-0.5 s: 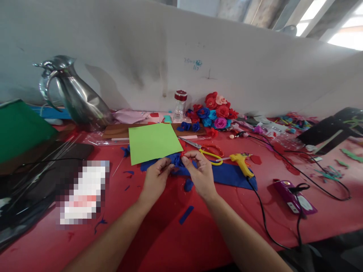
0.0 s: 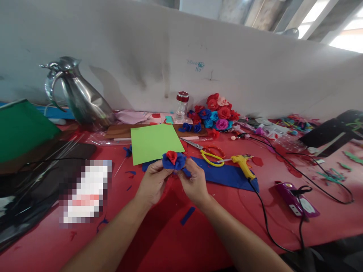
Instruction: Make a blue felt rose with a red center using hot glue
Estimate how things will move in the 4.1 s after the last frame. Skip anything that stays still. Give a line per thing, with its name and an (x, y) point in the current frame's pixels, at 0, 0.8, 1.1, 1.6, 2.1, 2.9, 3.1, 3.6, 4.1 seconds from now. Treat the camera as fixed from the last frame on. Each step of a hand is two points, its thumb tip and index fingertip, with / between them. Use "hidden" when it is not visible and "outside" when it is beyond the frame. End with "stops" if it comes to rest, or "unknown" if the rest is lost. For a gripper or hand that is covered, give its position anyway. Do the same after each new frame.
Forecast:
left hand: (178, 167)/(175, 167) (177, 166)/(172, 169) (181, 167)/(178, 169) (173, 162)/(171, 167) (169, 165)/(174, 168) (169, 165)/(173, 174) (170, 167)/(173, 176) (170, 165)/(172, 168) (172, 168)/(175, 170)
right hand: (177, 169)/(175, 174) (181, 172)/(174, 177) (181, 171)/(176, 176) (187, 168)/(186, 165) (182, 169)/(179, 167) (178, 169)/(178, 173) (179, 168)/(179, 172) (188, 167)/(184, 162) (184, 161)/(184, 158)

